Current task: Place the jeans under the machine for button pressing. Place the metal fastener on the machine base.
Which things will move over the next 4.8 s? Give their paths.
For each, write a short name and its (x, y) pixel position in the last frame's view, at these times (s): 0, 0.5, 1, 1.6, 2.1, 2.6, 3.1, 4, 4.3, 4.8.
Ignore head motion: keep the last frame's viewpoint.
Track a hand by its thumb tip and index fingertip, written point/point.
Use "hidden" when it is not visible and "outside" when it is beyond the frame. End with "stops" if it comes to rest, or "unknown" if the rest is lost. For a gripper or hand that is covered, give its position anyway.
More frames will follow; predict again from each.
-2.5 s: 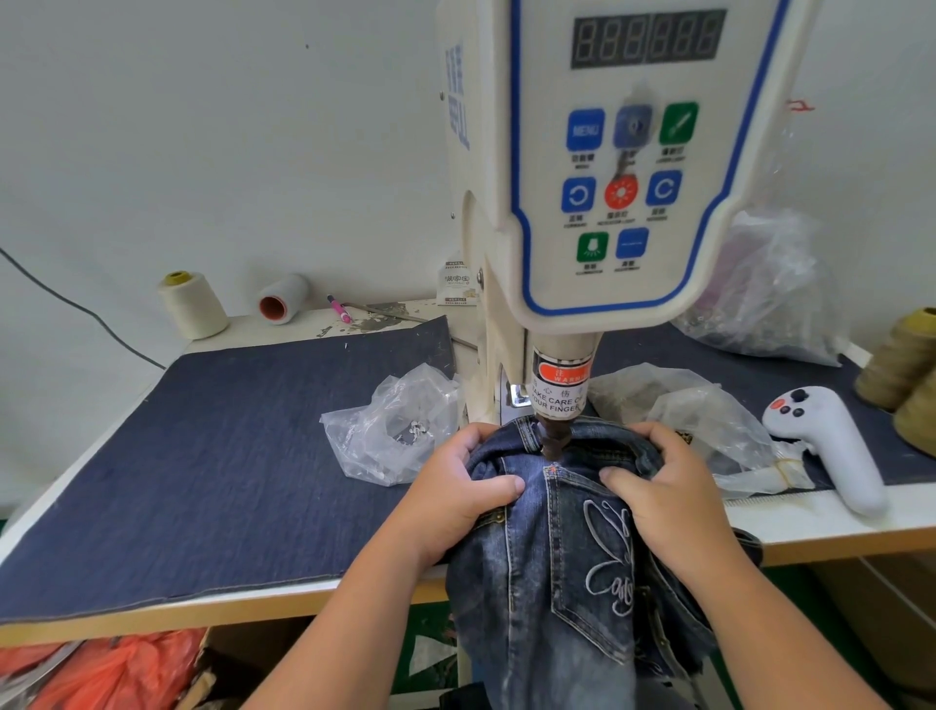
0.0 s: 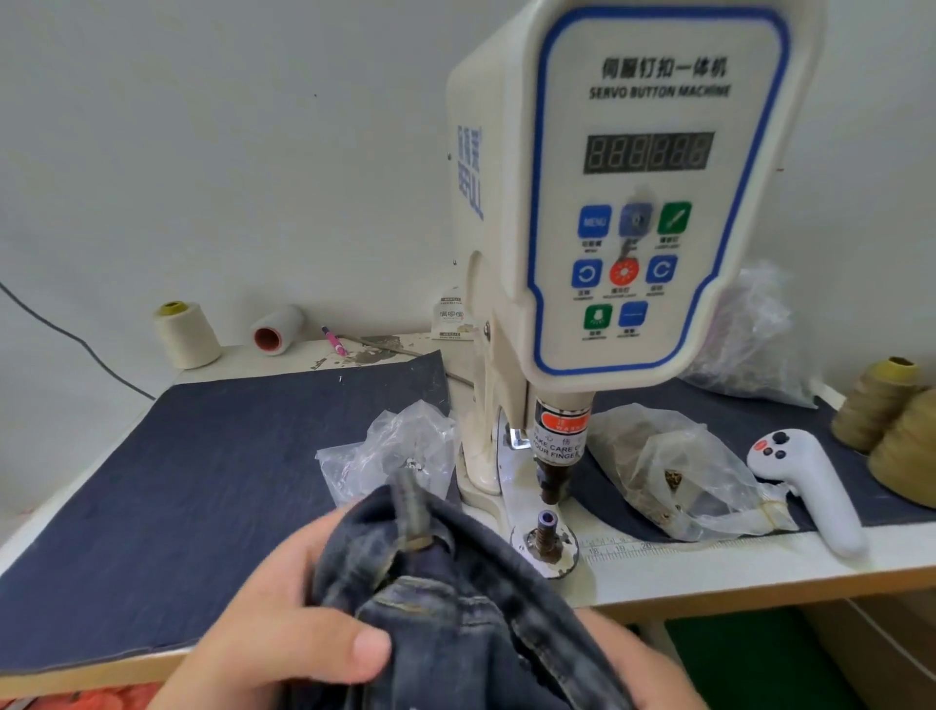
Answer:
blue embroidered jeans: hidden (281, 470) (280, 447) (305, 527) (260, 506) stops
brass rivet cap: hidden hidden hidden hidden hidden hidden (586, 504) (556, 502) stops

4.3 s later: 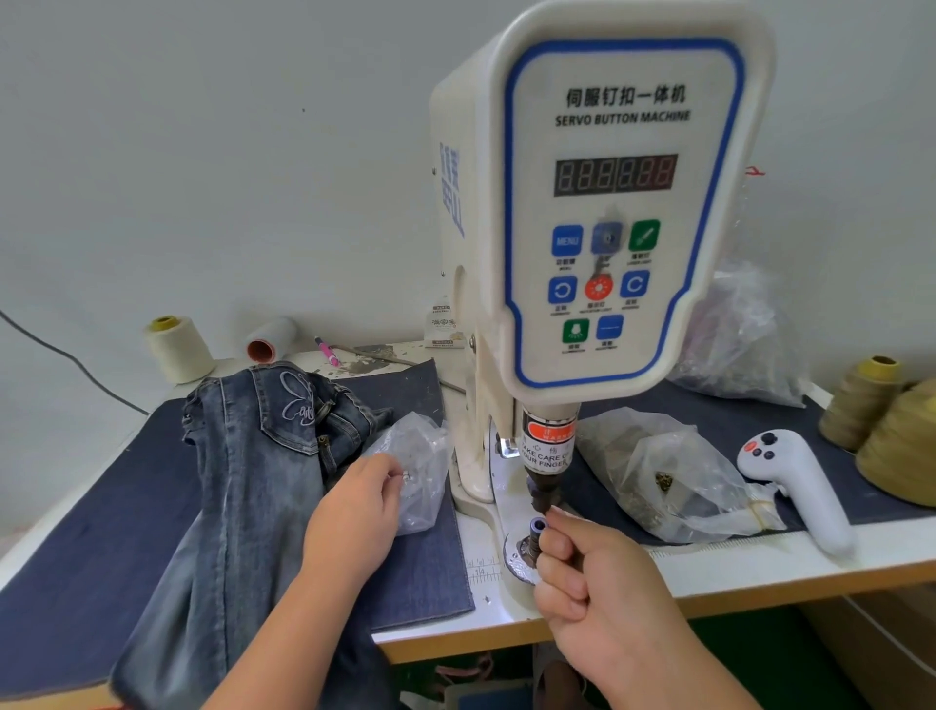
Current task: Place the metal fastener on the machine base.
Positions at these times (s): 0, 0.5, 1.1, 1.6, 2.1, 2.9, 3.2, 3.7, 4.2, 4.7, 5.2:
left hand: (391, 472)/(396, 476) (394, 475)/(398, 477) (393, 474)/(400, 477) (388, 472)/(396, 477) (392, 470)/(399, 471) (516, 516)/(530, 511) (501, 519)/(513, 502) (533, 539)/(537, 524) (533, 523)/(529, 514) (508, 534)/(516, 529) (448, 490)/(457, 495)
right hand: (536, 516)/(541, 526) (538, 513)/(547, 524) (548, 516)/(561, 528) (583, 538)/(547, 507) (639, 610)/(535, 493) (592, 543)/(532, 514) (591, 548)/(535, 520) (546, 533)/(532, 543) (548, 505)/(546, 529) (542, 513)/(553, 531) (563, 534)/(560, 555)

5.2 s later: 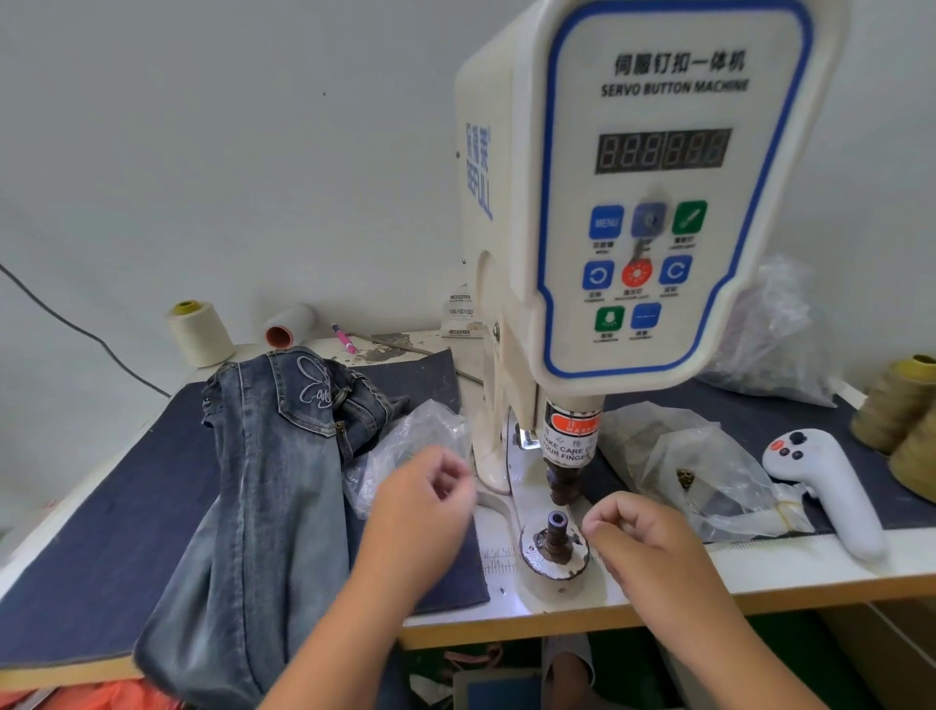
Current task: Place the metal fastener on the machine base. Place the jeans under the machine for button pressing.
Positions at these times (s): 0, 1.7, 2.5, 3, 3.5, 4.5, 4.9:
blue embroidered jeans: (275, 515) (639, 620) (604, 600) hidden hidden (558, 617) (556, 646)
left hand: (465, 481)/(474, 485) (508, 639)/(526, 571) outside/(611, 636) unknown
right hand: (581, 529)/(579, 549) (746, 505)/(741, 492) (613, 695)/(624, 594) unknown

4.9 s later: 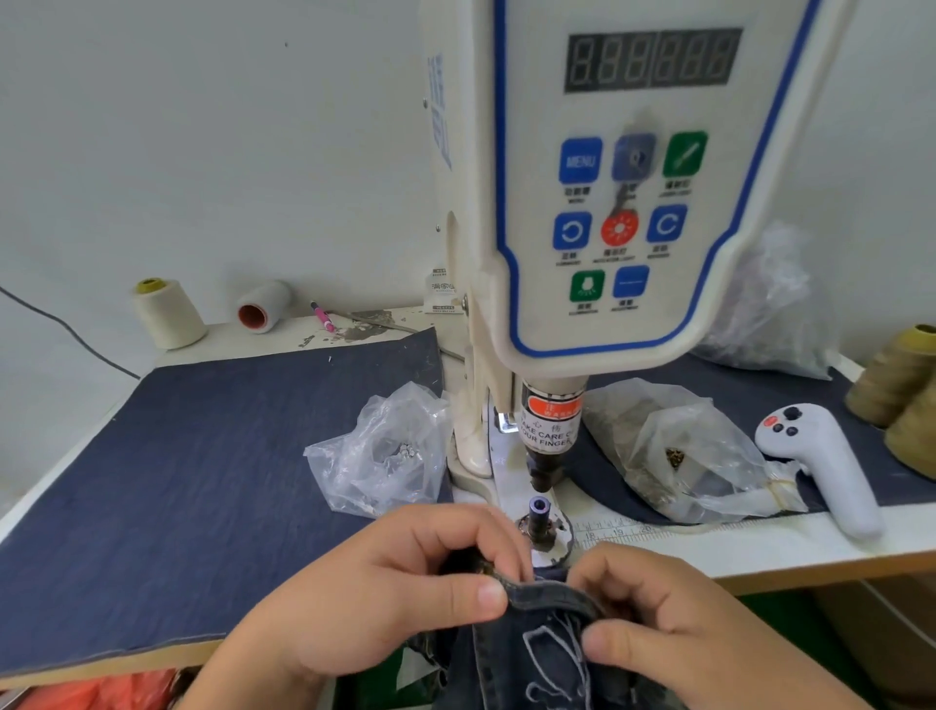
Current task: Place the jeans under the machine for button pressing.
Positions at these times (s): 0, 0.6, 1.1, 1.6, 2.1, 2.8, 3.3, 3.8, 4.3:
blue embroidered jeans: (534, 644) (553, 602) (552, 614) (554, 617) (555, 626) stops
left hand: (512, 585)/(523, 583) (506, 509)/(483, 523) (519, 515)/(491, 529) (527, 498)/(508, 532) (501, 510)/(491, 530) (508, 508)/(488, 526) (510, 509)/(497, 521) (507, 507)/(497, 522) (504, 505)/(498, 521)
right hand: (573, 644)/(554, 607) (563, 510)/(555, 538) (565, 505)/(586, 541) (565, 513)/(551, 528) (568, 507)/(556, 521) (573, 521)/(561, 518) (581, 525)/(569, 506) (588, 528)/(606, 510) (589, 528)/(606, 512)

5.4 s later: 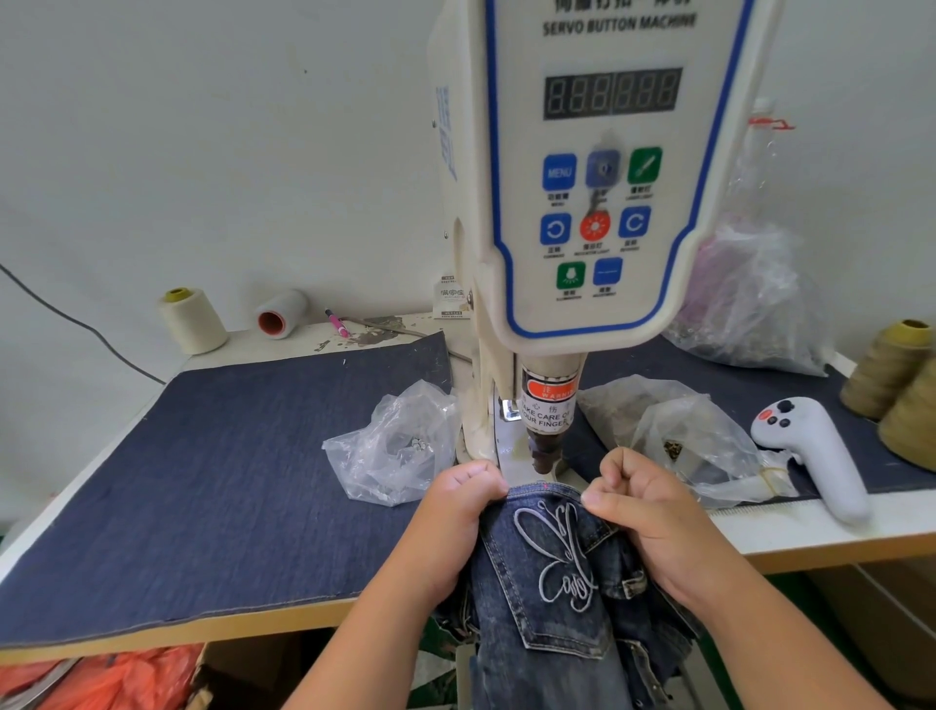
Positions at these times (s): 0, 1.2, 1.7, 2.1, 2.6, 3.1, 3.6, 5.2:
blue embroidered jeans: (556, 600) (556, 599) (553, 601) (560, 639) (592, 699) (516, 668) (514, 629) hidden
brass rivet cap: hidden (541, 488) (541, 488) (555, 548) (544, 565) (447, 535) hidden hidden
left hand: (512, 492)/(502, 504) (510, 493)/(497, 507) (503, 489)/(489, 502) (506, 548)/(489, 571) (556, 627)/(552, 607) (491, 581)/(450, 595) (429, 551)/(388, 446) unknown
right hand: (583, 504)/(616, 496) (586, 505)/(619, 497) (585, 508)/(620, 499) (591, 565)/(642, 573) (606, 567)/(674, 589) (555, 611)/(551, 494) (600, 607)/(547, 511) unknown

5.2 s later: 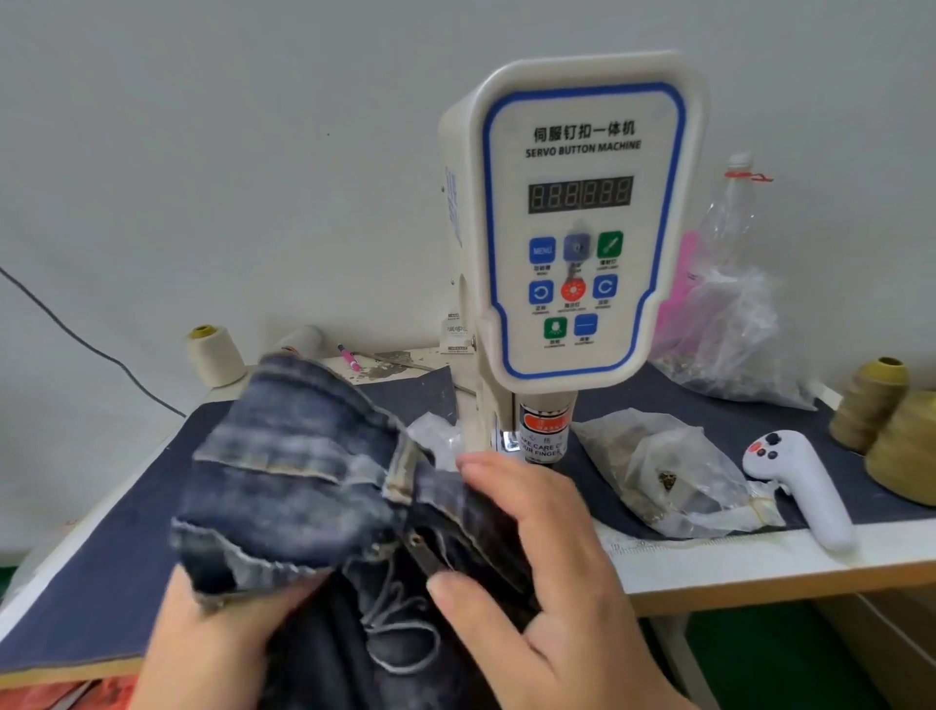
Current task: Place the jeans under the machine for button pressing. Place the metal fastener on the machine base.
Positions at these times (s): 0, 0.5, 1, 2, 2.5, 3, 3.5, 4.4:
blue embroidered jeans: hidden (300, 507) (274, 504) stops

